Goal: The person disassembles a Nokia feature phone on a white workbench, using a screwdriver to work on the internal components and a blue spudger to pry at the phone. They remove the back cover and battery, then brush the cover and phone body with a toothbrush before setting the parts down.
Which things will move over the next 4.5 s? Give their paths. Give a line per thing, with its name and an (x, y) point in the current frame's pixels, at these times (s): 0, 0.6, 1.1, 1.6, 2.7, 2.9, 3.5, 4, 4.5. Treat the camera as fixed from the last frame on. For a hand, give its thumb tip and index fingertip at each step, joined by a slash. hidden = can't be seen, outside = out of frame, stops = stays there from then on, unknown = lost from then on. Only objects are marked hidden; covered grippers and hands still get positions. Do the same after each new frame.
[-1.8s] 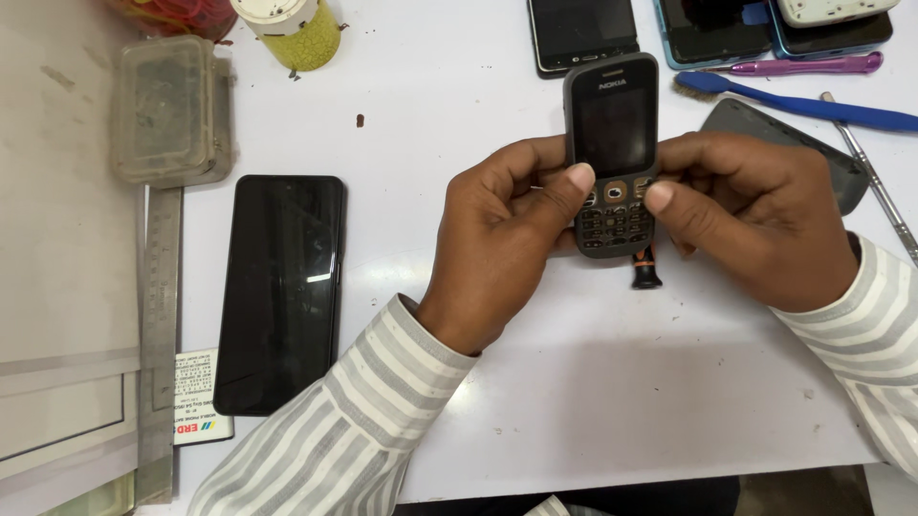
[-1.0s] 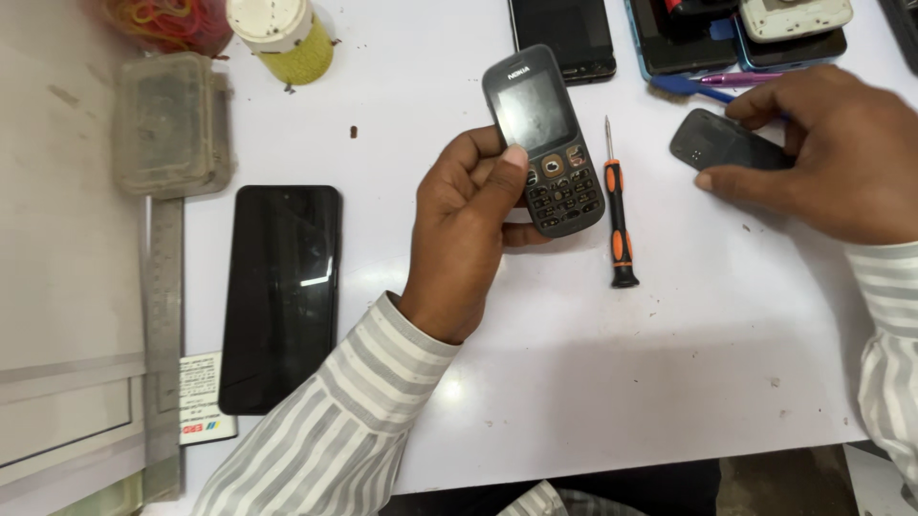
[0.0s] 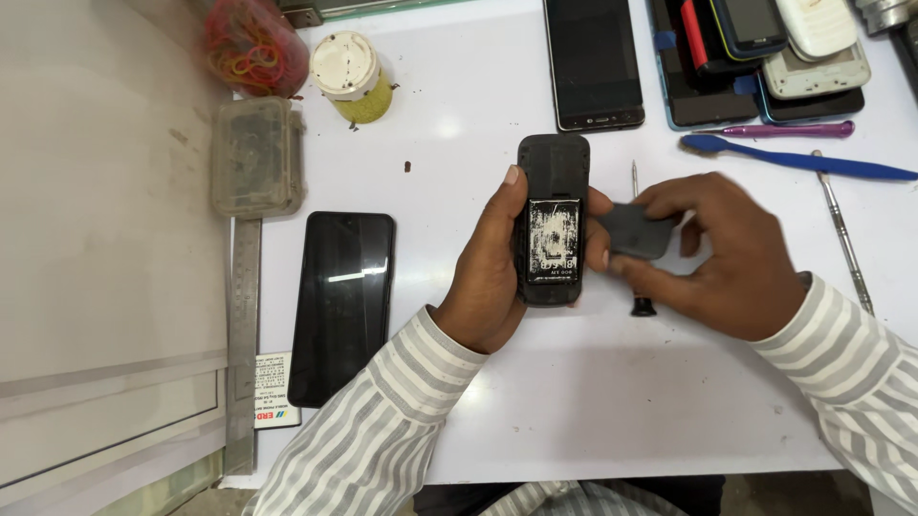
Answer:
black Nokia feature phone: (552, 219) (556, 225) (485, 191) (501, 197) (484, 194) stops
dark grey phone back cover: (631, 232) (602, 270) (558, 260) (594, 259) (613, 252) (624, 238) (612, 227) (551, 231) (549, 241)
orange and black screwdriver: (638, 264) (658, 247) (683, 206) stops
blue toothbrush: (803, 161) (803, 161) (803, 161) (803, 161) (785, 152) (789, 165) (714, 209) (664, 262) (670, 263)
left hand: (510, 166)/(603, 206) (520, 180)/(609, 202) (467, 161)/(518, 161) (515, 193)/(464, 141) (579, 279)/(586, 185) (595, 268)/(586, 186) (572, 238)/(563, 161) (519, 167)/(580, 154) (519, 167)/(581, 165)
right hand: (626, 271)/(655, 210) (659, 257)/(670, 216) (601, 294)/(602, 239) (631, 292)/(624, 228) (761, 171)/(763, 137) (762, 161)/(770, 147) (684, 211)/(674, 194) (632, 272)/(625, 254) (642, 273)/(634, 256)

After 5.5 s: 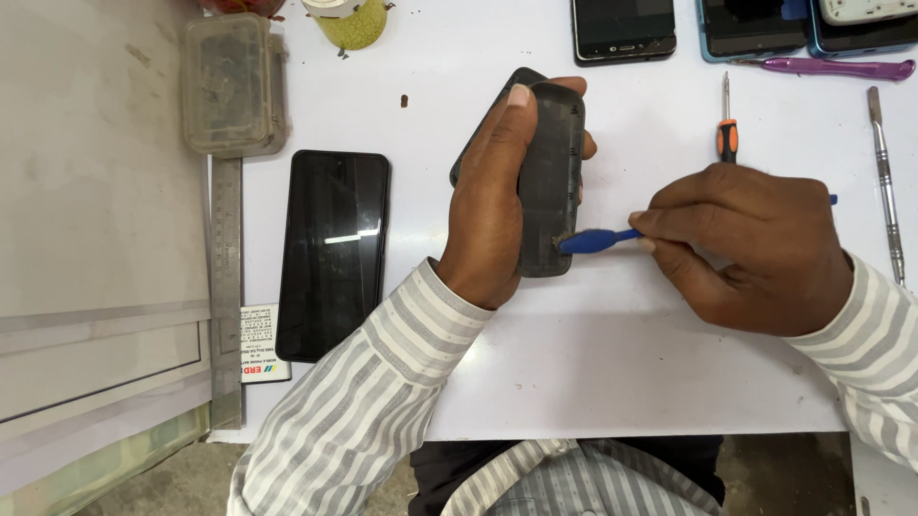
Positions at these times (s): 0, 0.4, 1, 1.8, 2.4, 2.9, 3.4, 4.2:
dark grey phone back cover: (552, 179) (561, 187) (573, 197) (574, 207) (576, 213) (570, 216) (578, 217) (580, 213)
blue toothbrush: (688, 225) (692, 222) (724, 185) (727, 179) (729, 183) stops
left hand: (518, 98)/(583, 91) (536, 102)/(601, 88) (565, 112)/(625, 112) (569, 122)/(626, 123) (576, 133)/(624, 140) (578, 135)/(626, 155) (589, 134)/(631, 142) (587, 136)/(622, 136)
right hand: (652, 238)/(651, 223) (654, 234)/(649, 223) (683, 183)/(678, 169) (685, 182)/(686, 162) (686, 185)/(682, 162) (695, 178)/(689, 162) (688, 187)/(687, 168) (691, 187)/(688, 165)

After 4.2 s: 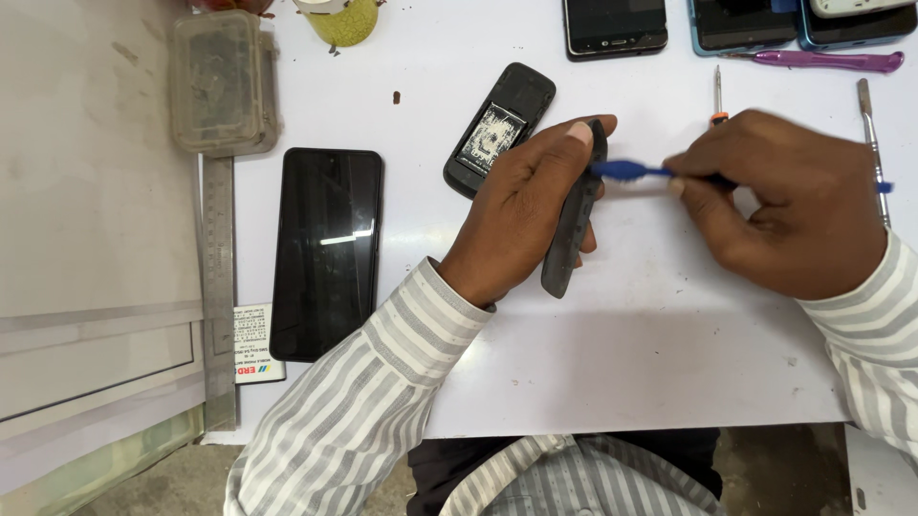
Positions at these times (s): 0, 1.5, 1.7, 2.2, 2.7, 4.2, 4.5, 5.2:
dark grey phone back cover: (575, 209) (599, 132) (584, 113) (577, 92) (577, 91) (568, 145) (568, 144) (572, 198)
blue toothbrush: (729, 179) (747, 130) (730, 172) (732, 184) (734, 189) (701, 185) (681, 203) (683, 198)
left hand: (581, 132)/(616, 131) (637, 201)/(624, 94) (611, 188)/(616, 93) (602, 182)/(604, 98) (598, 180)/(603, 97) (610, 218)/(617, 121) (615, 214)/(619, 131) (625, 231)/(617, 109)
right hand: (686, 182)/(682, 159) (736, 146)/(718, 141) (683, 170)/(696, 166) (676, 187)/(679, 178) (674, 190)/(675, 182) (688, 194)/(677, 174) (655, 220)/(649, 197) (668, 210)/(658, 187)

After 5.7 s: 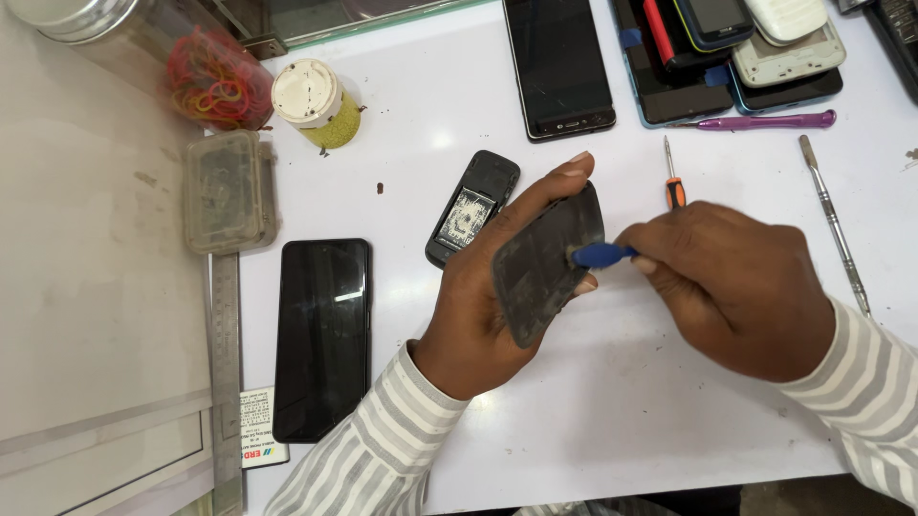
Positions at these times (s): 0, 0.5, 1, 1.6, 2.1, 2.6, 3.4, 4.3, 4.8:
dark grey phone back cover: (546, 264) (544, 207) (554, 184) (575, 180) (575, 182) (576, 204) (562, 225) (554, 236) (554, 236)
blue toothbrush: (660, 251) (669, 228) (687, 222) (711, 208) (711, 209) (728, 190) (715, 202) (726, 192) (725, 193)
left hand: (603, 289)/(577, 182) (582, 275)/(581, 190) (537, 224)/(542, 157) (549, 220)/(578, 201) (547, 215)/(576, 200) (548, 218)/(575, 181) (531, 224)/(568, 198) (525, 206)/(580, 197) (524, 211)/(582, 199)
right hand: (645, 262)/(633, 245) (652, 238)/(644, 222) (666, 250)/(626, 223) (678, 235)/(639, 213) (676, 230)/(636, 214) (680, 204)/(654, 187) (673, 224)/(644, 206) (688, 213)/(664, 197) (682, 213)/(660, 195)

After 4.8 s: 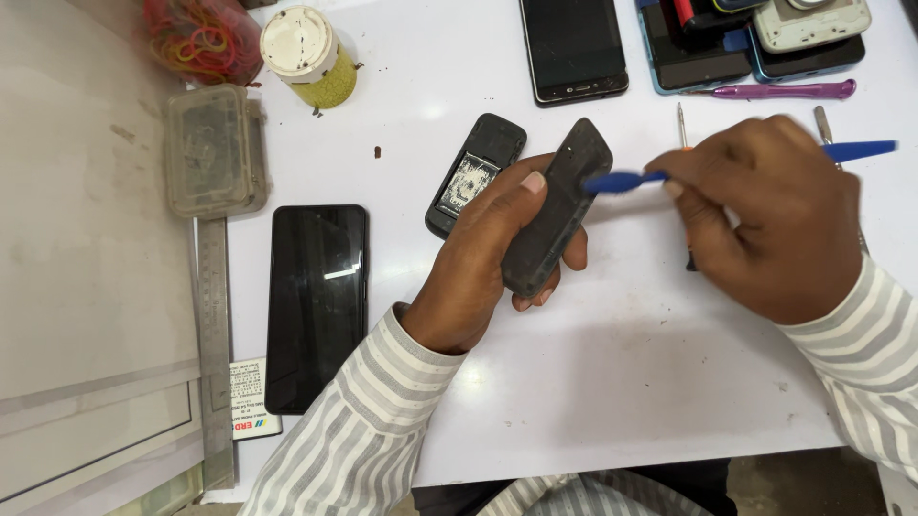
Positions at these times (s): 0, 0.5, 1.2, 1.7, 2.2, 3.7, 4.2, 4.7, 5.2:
dark grey phone back cover: (558, 208) (557, 209) (576, 222) (578, 220) (579, 200) (545, 203) (543, 201) (540, 191) (555, 270)
blue toothbrush: (734, 166) (730, 169) (752, 152) (711, 185) (678, 215) (722, 197) (721, 191) (753, 181) (730, 194)
left hand: (529, 179)/(587, 171) (530, 177)/(587, 169) (550, 177)/(604, 190) (553, 184)/(599, 193) (548, 187)/(585, 163) (602, 269)/(577, 183) (603, 269)/(574, 176) (599, 274)/(579, 184) (611, 268)/(584, 213)
right hand: (688, 187)/(668, 168) (681, 192)/(660, 176) (663, 198)/(694, 167) (623, 249)/(653, 213) (605, 264)/(624, 236) (638, 229)/(667, 218) (636, 224)/(668, 213) (651, 210)/(684, 200) (631, 220)/(668, 215)

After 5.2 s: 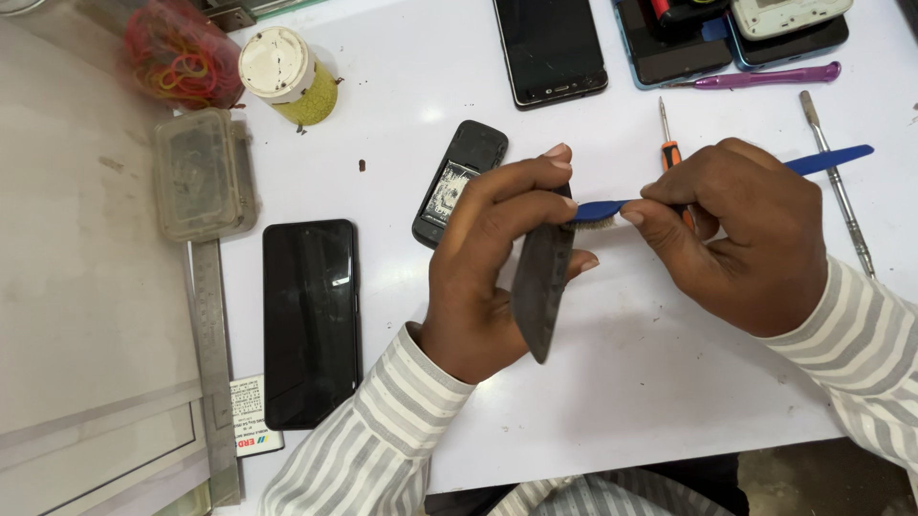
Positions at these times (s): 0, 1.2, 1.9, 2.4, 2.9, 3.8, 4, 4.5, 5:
dark grey phone back cover: (545, 272) (535, 206) (553, 218) (531, 224) (534, 227) (548, 229) (545, 227) (551, 226) (544, 221)
blue toothbrush: (720, 185) (737, 170) (745, 154) (736, 160) (722, 167) (660, 215) (659, 216) (638, 236) (652, 212)
left hand: (602, 267)/(569, 215) (470, 204)/(561, 139) (530, 238)/(557, 147) (487, 218)/(552, 154) (491, 227)/(551, 160) (504, 232)/(564, 167) (500, 230)/(557, 166) (506, 230)/(568, 163) (496, 218)/(559, 157)
right hand: (622, 216)/(659, 209) (633, 188)/(658, 186) (650, 183)/(664, 171) (642, 198)/(659, 178) (632, 209)/(652, 186) (613, 251)/(603, 240) (613, 253)/(599, 240) (606, 269)/(578, 260) (625, 245)/(600, 238)

